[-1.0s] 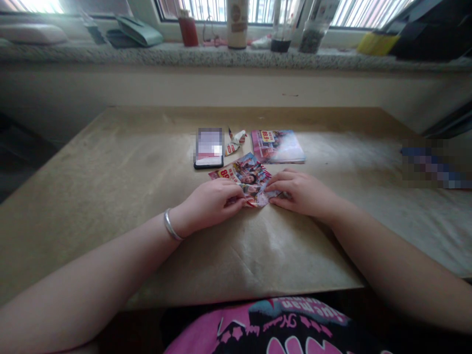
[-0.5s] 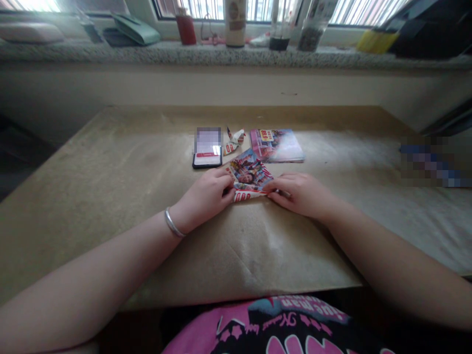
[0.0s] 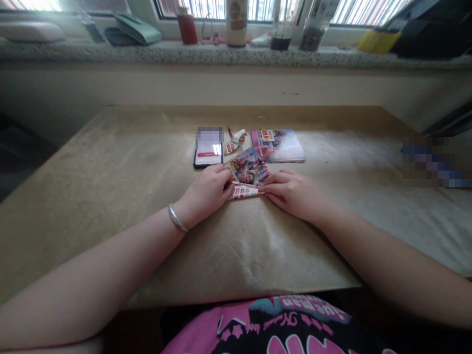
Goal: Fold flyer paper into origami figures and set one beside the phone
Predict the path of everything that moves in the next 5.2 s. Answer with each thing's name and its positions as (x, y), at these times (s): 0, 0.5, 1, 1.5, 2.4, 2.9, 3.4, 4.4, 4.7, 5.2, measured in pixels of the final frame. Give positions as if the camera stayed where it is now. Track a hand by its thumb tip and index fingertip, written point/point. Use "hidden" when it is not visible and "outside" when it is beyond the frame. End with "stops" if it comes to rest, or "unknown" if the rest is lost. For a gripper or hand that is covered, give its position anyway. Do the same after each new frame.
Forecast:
left hand: (233, 184)/(231, 187) (233, 181)/(230, 185) (241, 194)/(239, 193) (235, 195)/(240, 190) (244, 199)/(246, 188) (243, 198)/(245, 188) (243, 200)/(244, 190) (250, 206)/(250, 187) (251, 208)/(251, 188) (251, 207)/(256, 187)
right hand: (266, 193)/(258, 193) (266, 193)/(257, 192) (265, 193)/(256, 191) (265, 191)/(257, 190) (269, 190)/(263, 191) (269, 191)/(264, 192) (268, 191)/(264, 192) (279, 189)/(273, 192) (283, 182)/(274, 184) (280, 190)/(270, 193)

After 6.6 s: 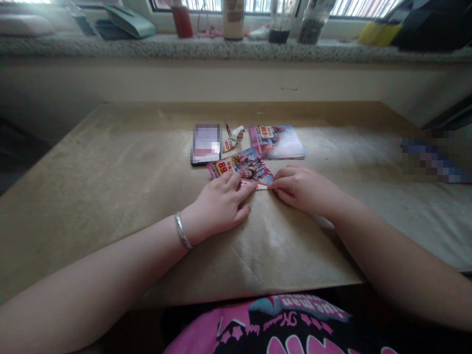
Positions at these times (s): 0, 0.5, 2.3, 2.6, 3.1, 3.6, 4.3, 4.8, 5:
left hand: (250, 205)/(255, 185) (251, 207)/(254, 185) (225, 194)/(224, 196) (235, 191)/(236, 189) (237, 186)/(236, 188) (249, 192)/(245, 194) (241, 186)/(238, 189) (237, 183)/(234, 185) (237, 183)/(234, 186)
right hand: (278, 189)/(270, 193) (269, 194)/(259, 196) (268, 193)/(260, 194) (263, 192)/(260, 192) (259, 189)/(259, 191) (259, 195)/(256, 196) (271, 188)/(270, 190) (281, 182)/(280, 184) (283, 183)/(282, 185)

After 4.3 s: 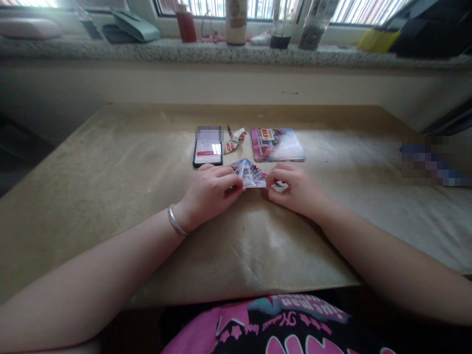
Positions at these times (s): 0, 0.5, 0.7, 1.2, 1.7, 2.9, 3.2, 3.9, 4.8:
colorful folded flyer sheet: (249, 175) (247, 172) (247, 172) (250, 176) (251, 177) (253, 181) (253, 183) (250, 183) (256, 185)
left hand: (242, 187)/(238, 190) (238, 184)/(235, 186) (238, 184)/(235, 187) (244, 189)/(241, 191) (251, 194)/(245, 195) (238, 196)/(233, 199) (236, 187)/(234, 188) (224, 176)/(235, 168) (239, 195)/(243, 195)
right hand: (271, 189)/(270, 191) (281, 184)/(280, 186) (283, 184)/(282, 186) (268, 190)/(272, 188) (259, 195)/(260, 197) (276, 197)/(275, 200) (277, 199)/(276, 202) (273, 184)/(268, 187) (284, 177)/(267, 176)

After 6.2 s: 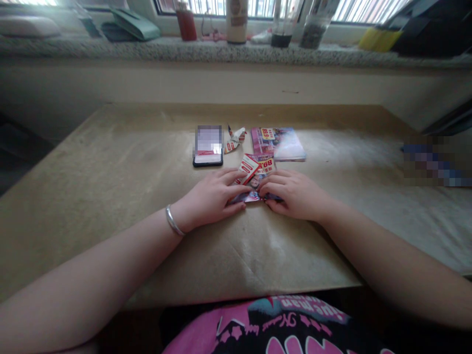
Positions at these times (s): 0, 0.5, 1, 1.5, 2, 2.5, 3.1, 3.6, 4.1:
colorful folded flyer sheet: (255, 178) (257, 178) (258, 178) (261, 179) (264, 182) (268, 184) (267, 184) (269, 185) (263, 184)
left hand: (244, 205)/(252, 190) (240, 196)/(239, 195) (235, 192)/(236, 193) (238, 204)/(249, 191) (242, 211)/(254, 185) (245, 209)/(260, 186) (241, 201)/(258, 188) (243, 206)/(257, 192) (241, 194)/(256, 191)
right hand: (269, 200)/(261, 197) (280, 200)/(272, 197) (275, 201)/(273, 201) (273, 203)/(279, 202) (272, 189)/(280, 195) (275, 183)/(282, 188) (272, 184)/(279, 188) (276, 185)/(283, 188) (265, 186)/(268, 185)

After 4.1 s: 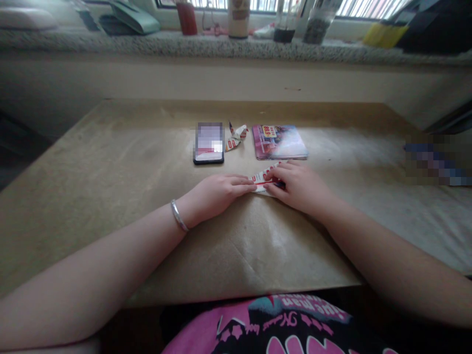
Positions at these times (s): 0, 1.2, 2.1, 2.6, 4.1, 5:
colorful folded flyer sheet: (265, 182) (261, 184) (256, 184) (255, 185) (255, 186) (260, 184)
left hand: (243, 192)/(258, 189) (240, 199)/(249, 191) (240, 199)/(247, 192) (238, 197)/(242, 192) (231, 195)/(226, 198) (243, 201)/(246, 193)
right hand: (267, 184)/(270, 183) (263, 184)/(271, 187) (256, 187)/(264, 189) (258, 185)/(264, 188) (259, 187)/(265, 190) (264, 186)/(269, 188)

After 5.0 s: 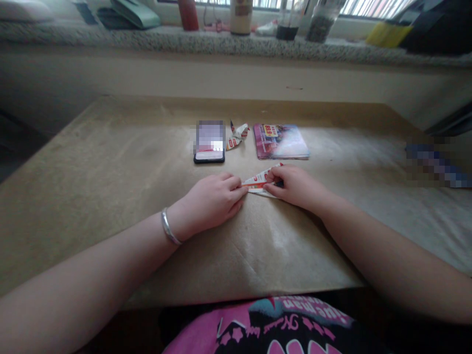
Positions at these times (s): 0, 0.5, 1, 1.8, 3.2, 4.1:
colorful folded flyer sheet: (261, 183) (264, 182) (261, 173) (263, 173) stops
left hand: (244, 201)/(247, 192) (244, 198)/(246, 192) (244, 204)/(248, 202) (247, 207)/(260, 193) (254, 206)/(261, 193) (253, 207)/(263, 195)
right hand: (265, 186)/(270, 187) (268, 201)/(268, 193) (270, 190)/(266, 190) (273, 187)/(269, 188) (274, 191)/(267, 193) (304, 178)/(291, 184)

